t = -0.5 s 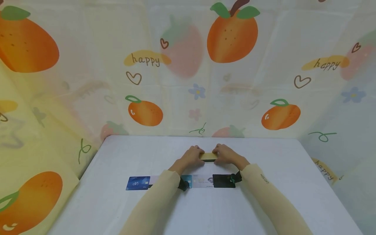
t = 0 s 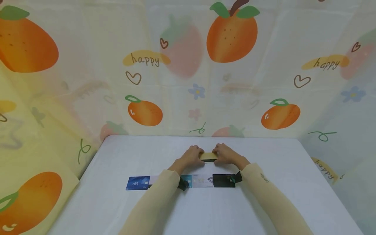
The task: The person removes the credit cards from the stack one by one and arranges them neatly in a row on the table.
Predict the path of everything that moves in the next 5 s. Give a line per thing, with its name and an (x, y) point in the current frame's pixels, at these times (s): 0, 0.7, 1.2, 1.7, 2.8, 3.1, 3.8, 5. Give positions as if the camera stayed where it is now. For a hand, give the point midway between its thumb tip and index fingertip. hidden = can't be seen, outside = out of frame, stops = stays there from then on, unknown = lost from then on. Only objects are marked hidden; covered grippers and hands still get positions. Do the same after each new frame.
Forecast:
gold card with black stripe: (208, 157) (210, 158) (210, 158) (213, 159) (217, 160) (220, 161) (227, 165) (239, 172)
left hand: (201, 157) (202, 159) (203, 159) (204, 159) (208, 160) (210, 161) (217, 164) (228, 174)
right hand: (210, 158) (211, 159) (211, 159) (213, 159) (219, 161) (221, 162) (227, 165) (240, 173)

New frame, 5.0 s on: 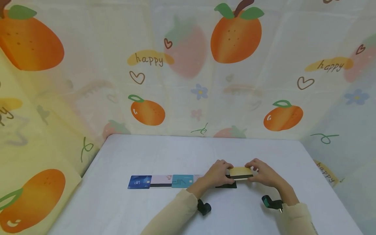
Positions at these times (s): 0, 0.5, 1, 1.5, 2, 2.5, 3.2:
gold card with black stripe: (240, 173) (245, 176) (246, 179) stops
left hand: (230, 174) (234, 176) (235, 179) stops
right hand: (241, 174) (245, 177) (247, 181) stops

